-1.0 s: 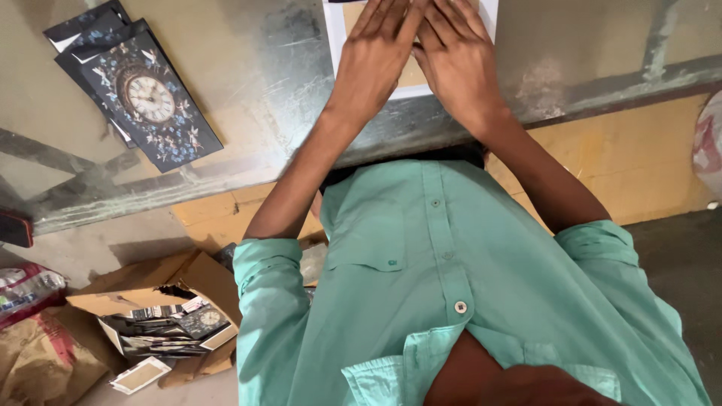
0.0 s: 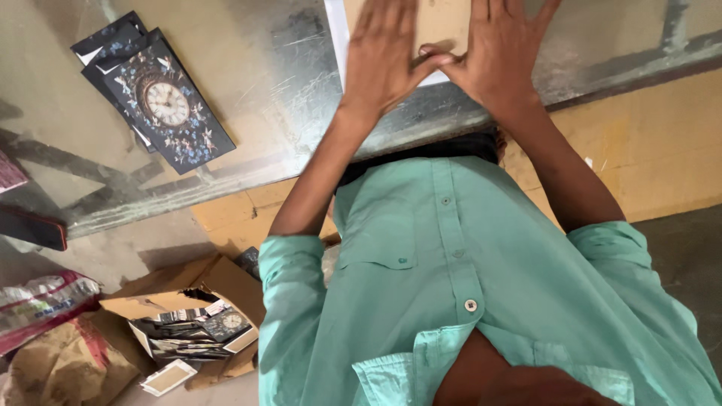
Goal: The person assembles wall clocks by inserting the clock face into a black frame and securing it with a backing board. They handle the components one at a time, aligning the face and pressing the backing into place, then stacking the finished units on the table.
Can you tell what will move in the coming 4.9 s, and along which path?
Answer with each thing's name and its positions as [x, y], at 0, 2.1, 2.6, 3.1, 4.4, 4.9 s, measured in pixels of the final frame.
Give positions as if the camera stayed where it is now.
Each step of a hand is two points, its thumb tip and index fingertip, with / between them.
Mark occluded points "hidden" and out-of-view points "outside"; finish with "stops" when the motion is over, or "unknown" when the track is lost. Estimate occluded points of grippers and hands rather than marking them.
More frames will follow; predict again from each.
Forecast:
tan backing board with black and white paper edges: [426, 28] [430, 39] [422, 51] [427, 38] [410, 21] [450, 38]
left hand: [450, 51]/outside [386, 33]/[393, 20] [401, 51]/[418, 16] [393, 57]/[419, 15] outside outside

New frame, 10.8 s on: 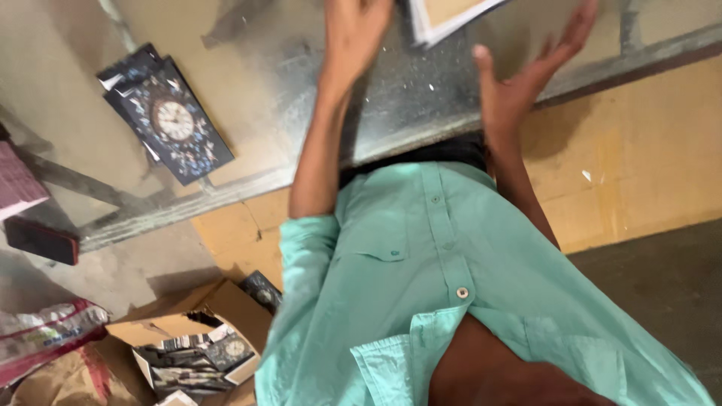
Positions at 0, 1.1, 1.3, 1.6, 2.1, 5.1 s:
tan backing board with black and white paper edges: [449, 7] [439, 62] [432, 64] [424, 71] [415, 83] [389, 92]
left hand: outside [388, 36]/[415, 41] [381, 37]/[405, 35] [379, 35]/[397, 27] [387, 33]/[390, 21] unknown
right hand: [476, 65]/[570, 16] [514, 21]/[501, 39] [525, 4]/[512, 27] [496, 5]/[500, 29] [476, 24]/[481, 17] [415, 79]/[474, 2]

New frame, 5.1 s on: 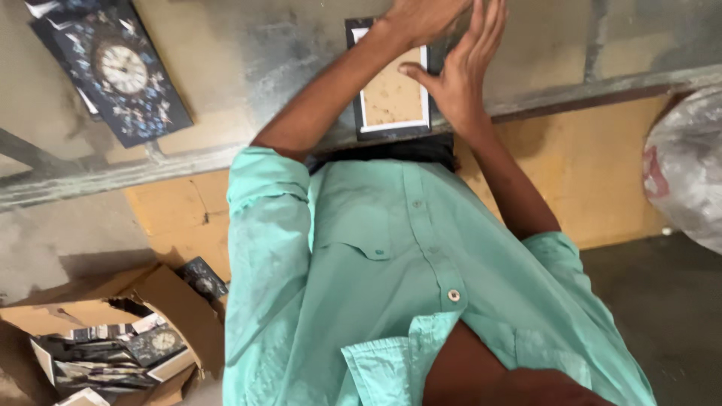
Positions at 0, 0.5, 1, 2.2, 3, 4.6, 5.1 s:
tan backing board with black and white paper edges: [391, 81] [376, 60] [146, 125] [136, 97] stops
right hand: [410, 73]/[481, 3] [370, 122]/[437, 39] [399, 85]/[432, 51] [275, 316]/[243, 293] [276, 307]/[245, 284] [430, 89]/[430, 73] [422, 91]/[438, 27]

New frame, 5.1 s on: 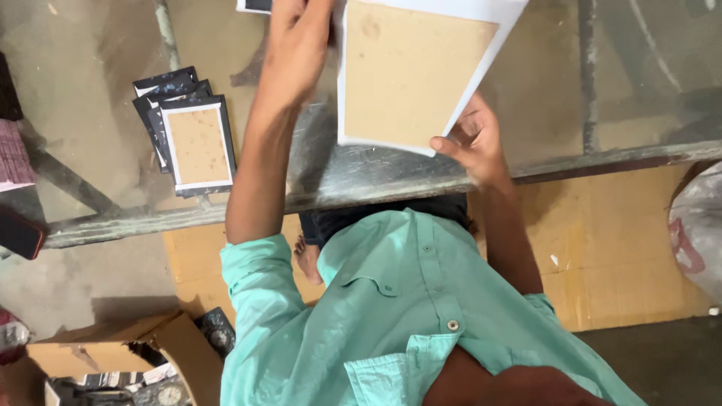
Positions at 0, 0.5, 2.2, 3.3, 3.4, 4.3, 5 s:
tan backing board with black and white paper edges: [413, 73] [412, 137] [426, 107] [425, 100] [426, 99] [420, 98] [414, 105]
left hand: outside/[332, 15] [381, 100]/[400, 78] [404, 103]/[417, 82] [407, 114]/[423, 73] [409, 111]/[423, 72] [413, 115]/[384, 76] [396, 64]/[386, 68]
right hand: [435, 138]/[450, 92] [465, 124]/[464, 106] [427, 105]/[433, 90] unknown

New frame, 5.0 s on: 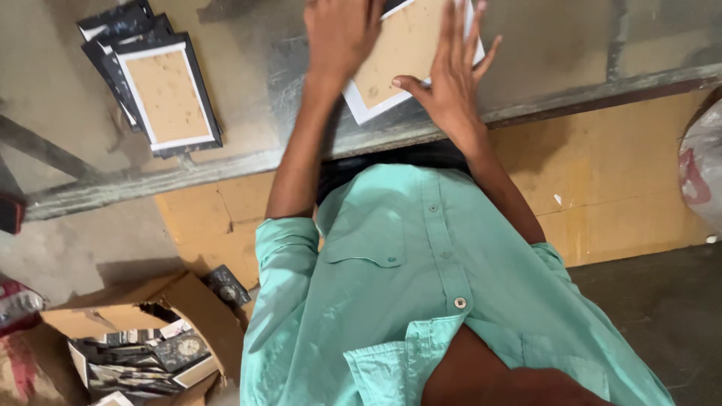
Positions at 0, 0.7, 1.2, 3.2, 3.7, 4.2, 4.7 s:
tan backing board with black and white paper edges: [406, 47] [412, 82] [421, 31] [417, 46] [407, 38] [442, 61] [440, 60]
left hand: outside/[370, 1] [381, 55]/[407, 24] [385, 17]/outside [366, 66]/[324, 22] outside/[359, 24] outside outside
right hand: [393, 77]/[453, 4] [449, 73]/[446, 49] [457, 4]/outside [449, 55]/outside [400, 87]/[506, 7] outside/[485, 13] outside

